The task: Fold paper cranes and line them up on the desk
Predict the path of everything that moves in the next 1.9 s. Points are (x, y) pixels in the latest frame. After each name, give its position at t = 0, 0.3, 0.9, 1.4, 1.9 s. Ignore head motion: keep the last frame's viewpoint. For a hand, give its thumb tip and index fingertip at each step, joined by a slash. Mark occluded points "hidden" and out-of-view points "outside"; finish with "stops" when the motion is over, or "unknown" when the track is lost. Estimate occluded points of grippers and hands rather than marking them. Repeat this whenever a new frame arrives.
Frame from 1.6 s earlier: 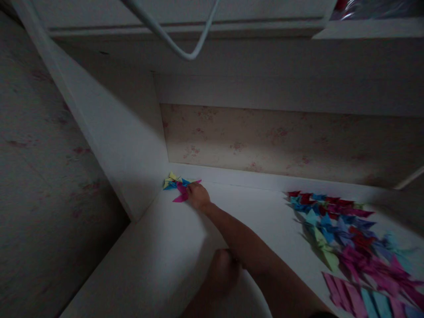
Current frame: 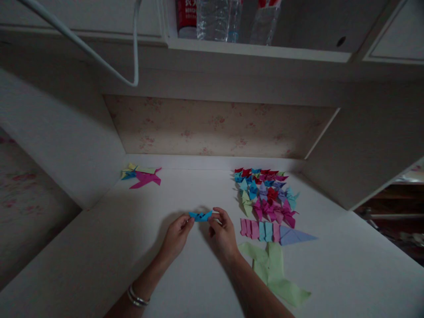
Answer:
right hand: (210, 218)/(214, 210) (210, 216)/(213, 211) (211, 215)/(213, 211) (212, 213)/(210, 212) (209, 214)/(207, 217)

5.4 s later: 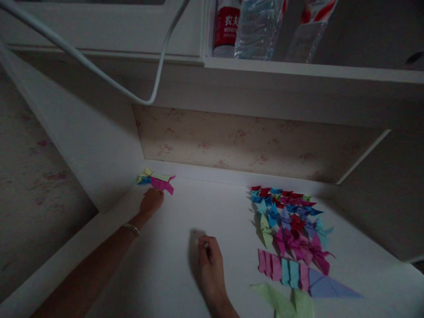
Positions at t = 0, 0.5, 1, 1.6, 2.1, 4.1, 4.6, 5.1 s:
magenta paper pinwheel: (162, 185) (163, 185) (166, 194) (199, 235) (197, 240) outside outside outside

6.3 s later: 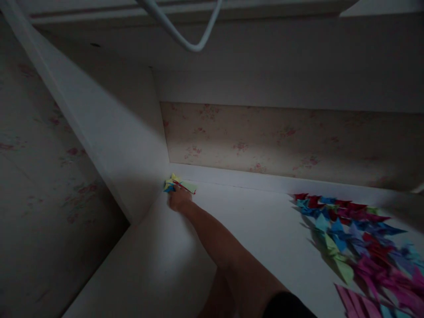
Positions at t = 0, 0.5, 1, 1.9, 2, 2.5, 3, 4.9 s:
blue paper crane: (170, 188) (198, 207) (309, 282) outside outside (304, 292) (300, 284) outside
right hand: (171, 200)/(169, 195) (203, 206)/(197, 198) (307, 276)/(299, 265) (315, 303)/(305, 288) (313, 290)/(302, 272) (308, 302)/(294, 284) (309, 294)/(294, 280) outside

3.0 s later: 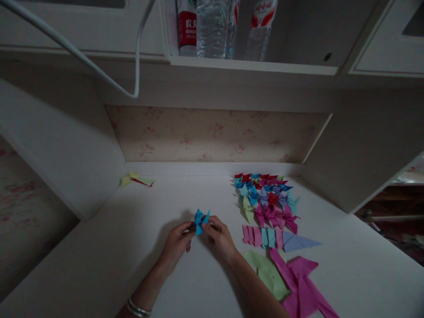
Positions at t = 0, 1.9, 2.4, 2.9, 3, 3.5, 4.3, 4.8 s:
blue paper crane: (201, 221) (312, 221) (302, 223) stops
light green paper triangle: (146, 180) (146, 180) (146, 180) (146, 180) (146, 180) (146, 180) (148, 180) (162, 178)
left hand: (198, 230)/(200, 224) (205, 235)/(205, 237) (205, 234)/(204, 236) (203, 234)/(203, 236) (203, 233)/(203, 235) (169, 205)/(168, 208) (155, 184)/(154, 187) (149, 178)/(153, 180)
right hand: (204, 224)/(201, 221) (316, 221)/(315, 223) (306, 222)/(303, 222) (327, 221)/(320, 213) (312, 220)/(308, 213) (180, 239)/(174, 245) stops

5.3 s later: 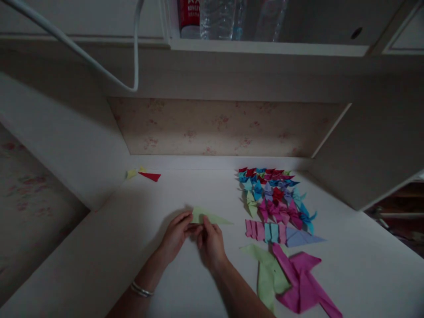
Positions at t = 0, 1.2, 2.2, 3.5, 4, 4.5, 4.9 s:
light green paper triangle: (207, 216) (197, 222) (290, 237) (307, 241) stops
left hand: (193, 218)/(193, 214) (190, 217)/(190, 222) (279, 232)/(283, 233) (261, 219)/(264, 219) (176, 217)/(176, 217) (176, 221)/(179, 227) (178, 216)/(184, 221)
right hand: (204, 217)/(197, 232) (205, 216)/(198, 235) (203, 215)/(196, 223) (195, 225)/(192, 228) (189, 225)/(187, 230) (156, 188)/(157, 187) (154, 185)/(154, 188)

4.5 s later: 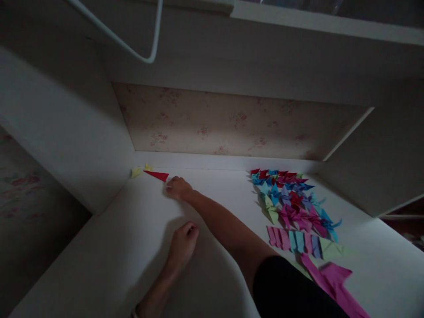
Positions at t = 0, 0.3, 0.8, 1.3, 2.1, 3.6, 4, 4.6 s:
red paper triangle: (158, 176) (158, 175) (186, 185) (231, 228) (222, 224) stops
left hand: (196, 228)/(199, 235) (199, 223)/(204, 228) (199, 228)/(202, 230) (218, 232)/(215, 236) (218, 227)/(216, 229) (218, 226)/(215, 224) (217, 224)/(214, 223) (221, 226)/(217, 221)
right hand: (168, 189)/(168, 188) (164, 185)/(164, 188) (196, 195)/(195, 186) (223, 240)/(221, 242) (238, 224)/(233, 229) (244, 223)/(238, 232) stops

